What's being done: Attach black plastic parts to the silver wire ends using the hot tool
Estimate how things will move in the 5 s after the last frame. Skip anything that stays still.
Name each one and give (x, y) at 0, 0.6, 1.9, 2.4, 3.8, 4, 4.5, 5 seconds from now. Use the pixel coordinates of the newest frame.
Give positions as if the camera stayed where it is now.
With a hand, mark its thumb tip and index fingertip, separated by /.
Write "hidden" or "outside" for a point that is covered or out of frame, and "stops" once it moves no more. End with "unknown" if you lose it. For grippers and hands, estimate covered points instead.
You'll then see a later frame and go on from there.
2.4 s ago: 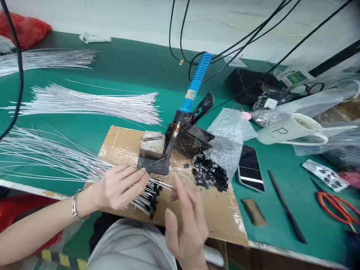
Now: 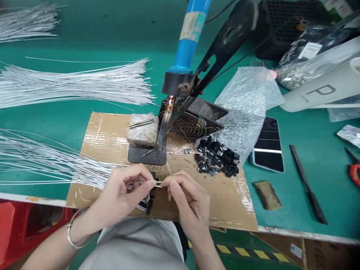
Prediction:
thin solder wire: (184, 194) (178, 202) (183, 195) (186, 194) (183, 193) (182, 194) (183, 195) (186, 195)
left hand: (155, 180)/(152, 192) (154, 181)/(151, 193) (152, 180)/(150, 190) (153, 181)/(152, 192) (151, 176)/(149, 187) (150, 174)/(148, 185) (151, 178)/(151, 188) (150, 180)/(151, 188)
right hand: (170, 180)/(162, 189) (162, 183)/(159, 193) (160, 181)/(157, 183) (162, 183)/(159, 188) (167, 176)/(158, 176) (162, 181)/(157, 178) (161, 181)/(159, 185) (162, 182)/(160, 189)

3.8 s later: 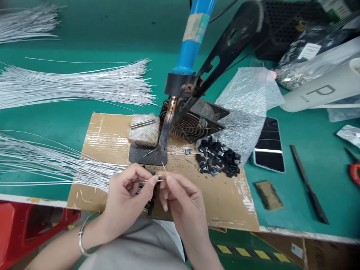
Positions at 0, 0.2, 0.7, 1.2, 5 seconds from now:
right hand: (169, 177)/(160, 177) (164, 181)/(159, 179) (163, 182)/(161, 186) (165, 182)/(162, 190) (289, 196)/(255, 179)

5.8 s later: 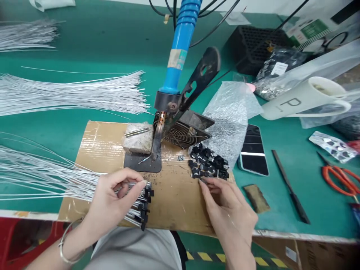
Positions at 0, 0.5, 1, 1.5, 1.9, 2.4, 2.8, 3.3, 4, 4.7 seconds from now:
small black plastic part: (201, 178) (201, 179) (172, 181) (155, 181) (152, 181) (153, 181) (152, 181) (152, 182) stops
thin solder wire: (228, 214) (232, 211) (197, 197) (183, 197) (181, 198) (182, 199) (182, 200) (181, 201) (181, 202) (182, 205)
left hand: (141, 182)/(142, 187) (142, 181)/(142, 186) (141, 177)/(142, 182) (142, 179)/(143, 185) (145, 180)/(147, 188) stops
right hand: (204, 180)/(205, 179) (203, 179)/(204, 178) (173, 177)/(173, 179) (157, 176)/(156, 180) (154, 177)/(153, 181) (156, 177)/(154, 182) (155, 177)/(155, 182) (155, 178)/(154, 183) (154, 180)/(155, 184) (163, 178)/(157, 178)

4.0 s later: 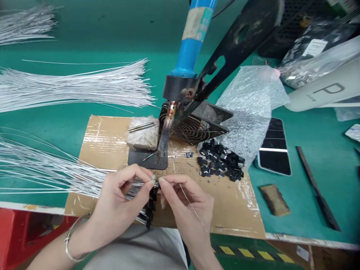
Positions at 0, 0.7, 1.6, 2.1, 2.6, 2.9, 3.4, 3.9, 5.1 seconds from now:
pair of silver-white wires: (102, 178) (103, 178) (102, 168) (103, 163) (103, 161) (103, 160) (103, 158) stops
small black plastic part: (158, 182) (161, 183) (156, 171) (159, 167) (159, 164) stops
thin solder wire: (190, 204) (192, 207) (193, 219) (194, 208) (193, 202) (193, 202) (194, 200) (193, 200) (190, 201)
left hand: (152, 182)/(155, 190) (152, 179)/(154, 188) (148, 169)/(149, 176) (149, 166)/(152, 173) (150, 163)/(153, 170) stops
right hand: (160, 179)/(161, 184) (170, 177)/(163, 177) (168, 187)/(170, 200) (171, 177)/(175, 190) (172, 174)/(175, 187) stops

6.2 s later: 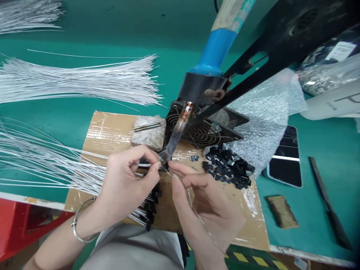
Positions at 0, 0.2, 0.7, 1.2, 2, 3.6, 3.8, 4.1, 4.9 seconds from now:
right hand: (174, 178)/(178, 189) (174, 178)/(178, 189) (174, 178)/(177, 189) (173, 178)/(177, 188) (172, 179)/(174, 188) (169, 180)/(171, 185) stops

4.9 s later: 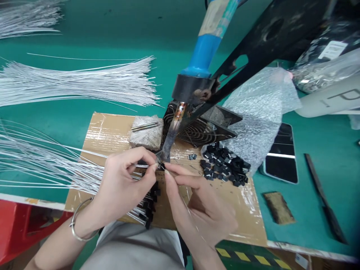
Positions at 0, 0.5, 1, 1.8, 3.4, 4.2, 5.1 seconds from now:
pair of silver-white wires: (103, 157) (101, 162) (90, 166) hidden hidden hidden hidden
small black plastic part: (162, 166) (156, 171) (144, 176) hidden hidden hidden hidden
pair of silver-white wires: hidden hidden hidden hidden (95, 42) (86, 159) (89, 160)
left hand: (151, 164)/(155, 173) (146, 169)/(148, 175) (135, 175)/(139, 178) (92, 91)/(97, 100) (102, 52)/(100, 49) (75, 154)/(82, 163) (76, 158)/(78, 166)
right hand: (167, 178)/(168, 182) (239, 179)/(220, 180) (275, 194)/(228, 175) (255, 182)/(228, 183) unknown

